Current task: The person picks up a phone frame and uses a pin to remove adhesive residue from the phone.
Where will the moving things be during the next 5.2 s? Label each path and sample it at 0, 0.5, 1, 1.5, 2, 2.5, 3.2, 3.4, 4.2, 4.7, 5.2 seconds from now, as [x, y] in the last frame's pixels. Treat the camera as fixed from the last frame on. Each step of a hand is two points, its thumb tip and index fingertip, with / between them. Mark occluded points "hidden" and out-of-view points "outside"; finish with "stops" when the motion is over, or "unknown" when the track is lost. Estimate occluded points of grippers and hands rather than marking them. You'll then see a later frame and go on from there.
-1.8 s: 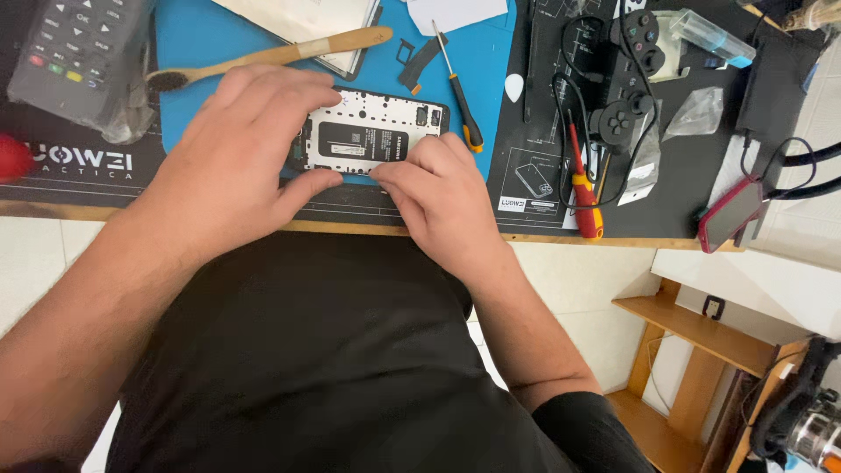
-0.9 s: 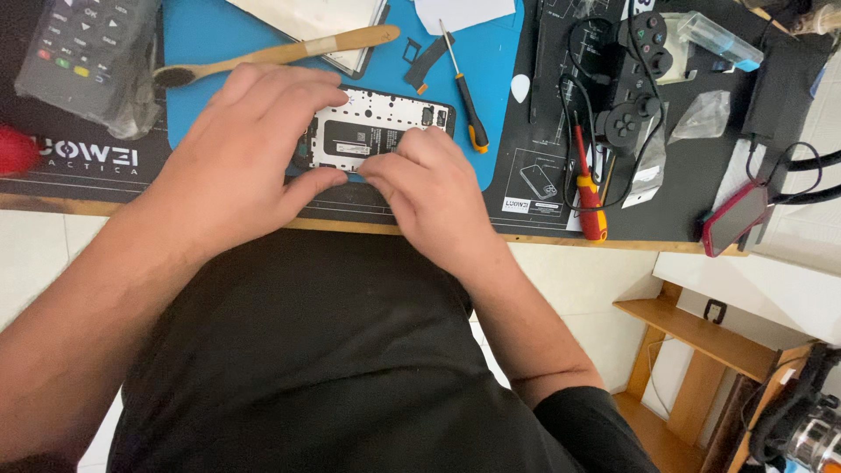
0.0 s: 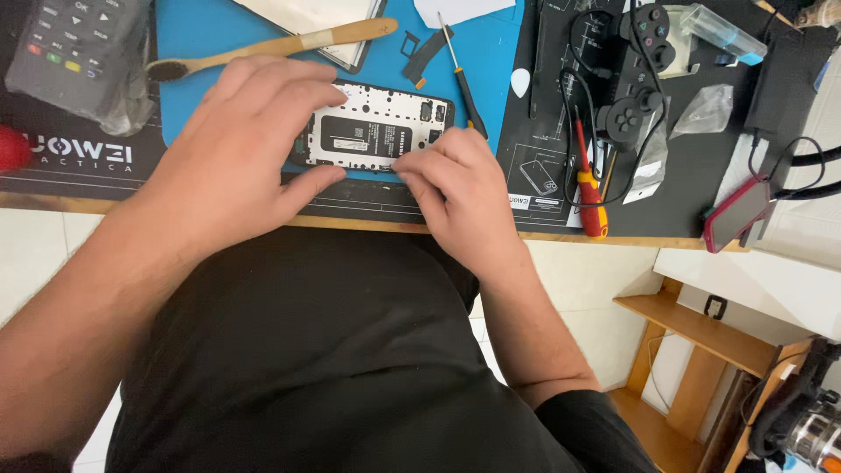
small metal pin: [393, 169] [391, 169] [394, 169] [392, 169] [386, 169] [379, 170] stops
left hand: [336, 179]/[336, 99] [333, 163]/[343, 180] [358, 169]/[354, 167] [350, 167]/[354, 166] [327, 180]/[320, 192] [349, 176]/[344, 155] stops
right hand: [406, 166]/[398, 165] [409, 168]/[400, 167] [410, 169]/[402, 169] [407, 170]/[400, 166] [402, 171]/[395, 168] [394, 162]/[385, 167] [391, 163]/[383, 166] [393, 163]/[384, 166] [394, 164]/[384, 166] [386, 167]/[377, 166] [393, 164]/[381, 167]

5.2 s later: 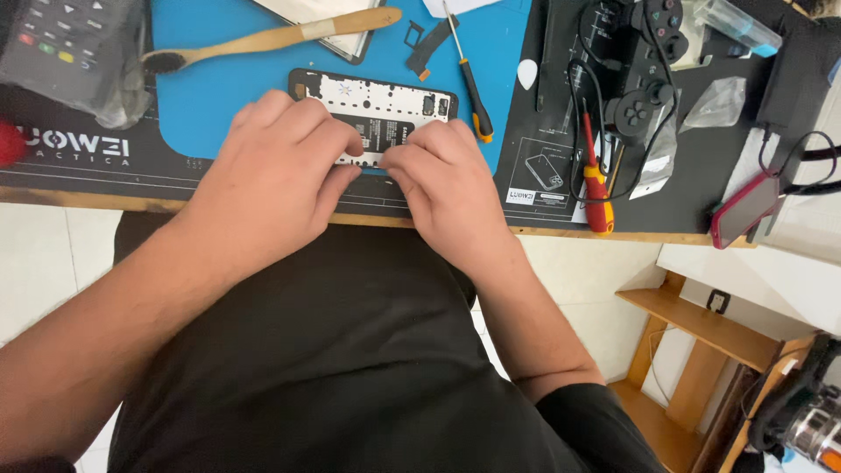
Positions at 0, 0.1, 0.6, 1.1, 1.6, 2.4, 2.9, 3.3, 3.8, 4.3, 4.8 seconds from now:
small metal pin: [378, 166] [378, 166] [378, 164] [377, 164] [376, 163] [373, 163] [379, 165] [392, 167] [396, 166] [394, 165] [390, 189]
left hand: [354, 169]/[347, 153] [355, 168]/[346, 153] [354, 169]/[347, 153] [354, 171]/[346, 152] [354, 169]/[348, 151] [353, 168]/[346, 152] [355, 169]/[346, 152] [353, 168]/[349, 152] [337, 151]/[340, 184] [359, 152]/[347, 153] [379, 204]/[384, 166]
right hand: [395, 159]/[383, 163] [395, 159]/[383, 163] [394, 160]/[384, 163] [391, 158]/[381, 160] [392, 157]/[382, 161] [391, 155]/[381, 160] [396, 158]/[385, 164] [405, 159]/[397, 165] [413, 164]/[405, 164] [413, 163]/[405, 161] [403, 188]/[402, 191]

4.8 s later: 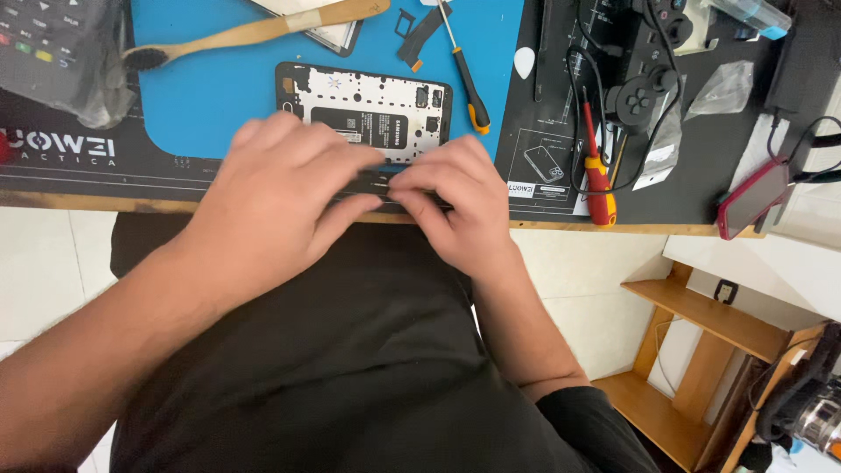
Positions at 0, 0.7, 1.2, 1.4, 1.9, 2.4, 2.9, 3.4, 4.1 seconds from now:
small metal pin: [382, 185] [419, 168] [390, 162] stops
left hand: [372, 200]/[376, 161] [328, 189]/[305, 209] [346, 174]/[341, 160] [342, 164]/[349, 146] stops
right hand: [396, 184]/[395, 186] [437, 163]/[437, 172] [408, 160]/[400, 161] stops

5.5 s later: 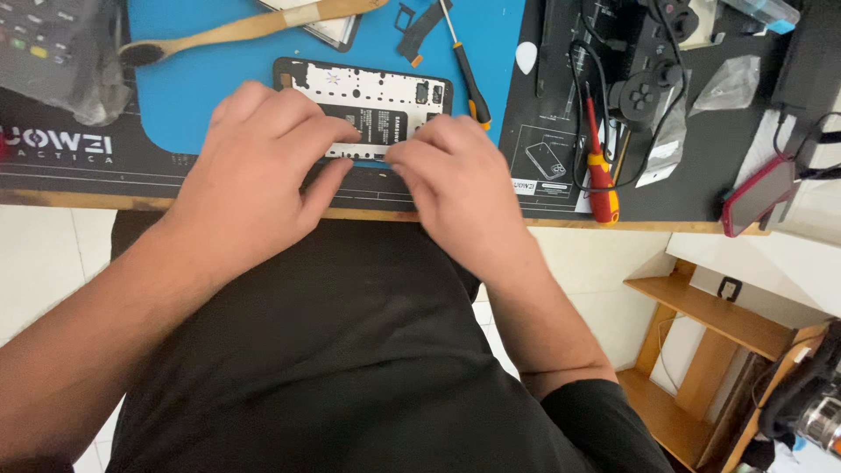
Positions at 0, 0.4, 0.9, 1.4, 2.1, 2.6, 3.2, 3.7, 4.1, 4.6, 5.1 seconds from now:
small metal pin: [384, 159] [386, 161] [405, 155] [403, 157] [389, 162] [377, 161] [344, 161] [333, 160] [332, 161] [325, 162] [315, 160]
left hand: [344, 163]/[346, 138] [345, 164]/[348, 137] [355, 142]/[345, 177] [364, 142]/[350, 158] [331, 171]/[316, 126] [328, 163]/[316, 121] [297, 173]/[318, 108] [297, 165]/[319, 108] [298, 164]/[317, 112] [296, 165]/[315, 111] [291, 165]/[314, 110]
right hand: [398, 157]/[391, 155] [398, 159]/[393, 159] [419, 153]/[412, 155] [420, 153]/[412, 155] [403, 160]/[396, 159] [393, 157]/[385, 159] [356, 159]/[351, 155] [351, 152]/[340, 155] [349, 155]/[341, 158] [354, 149]/[336, 158] [345, 146]/[327, 159]

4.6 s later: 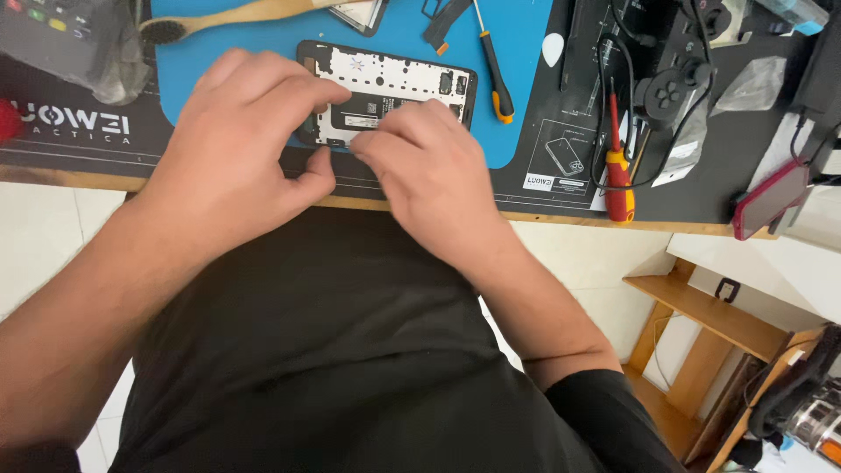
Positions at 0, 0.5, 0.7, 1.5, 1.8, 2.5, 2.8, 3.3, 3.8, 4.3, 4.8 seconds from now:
small metal pin: [348, 150] [338, 147] [338, 148] [340, 151] [392, 141] [353, 148] [353, 147] [345, 152] [331, 152] [336, 153] [329, 154]
left hand: [317, 152]/[339, 97] [312, 151]/[338, 95] [309, 153]/[338, 97] [311, 154]/[337, 97] [333, 157]/[342, 110] [316, 163]/[293, 162] [288, 151]/[266, 153] [241, 157]/[206, 163] [295, 162]/[285, 110] [299, 156]/[293, 78] [300, 157]/[293, 83]
right hand: [377, 137]/[359, 147] [369, 134]/[350, 147] [367, 135]/[347, 148] [353, 148]/[349, 147] [408, 136]/[403, 141] [367, 147]/[362, 150] [365, 145]/[362, 149] [361, 152]/[356, 157] [342, 151]/[340, 152] [353, 149]/[349, 157] [343, 153]/[342, 157]

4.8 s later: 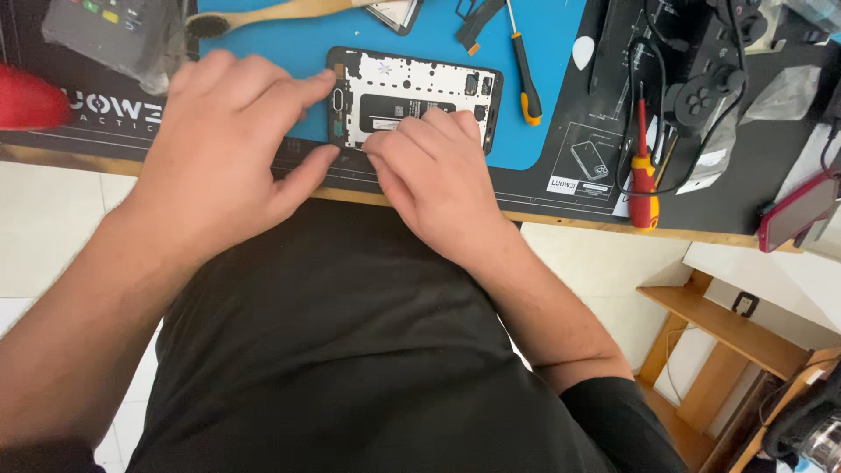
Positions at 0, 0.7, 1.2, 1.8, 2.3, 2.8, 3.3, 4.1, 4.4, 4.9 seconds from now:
left hand: [331, 151]/[328, 79] [330, 151]/[328, 79] [331, 152]/[327, 82] [331, 152]/[329, 79] [331, 150]/[327, 79] [331, 151]/[327, 79] [351, 153]/[351, 139] [322, 149]/[303, 148] [335, 155]/[339, 136] [342, 129]/[329, 152]

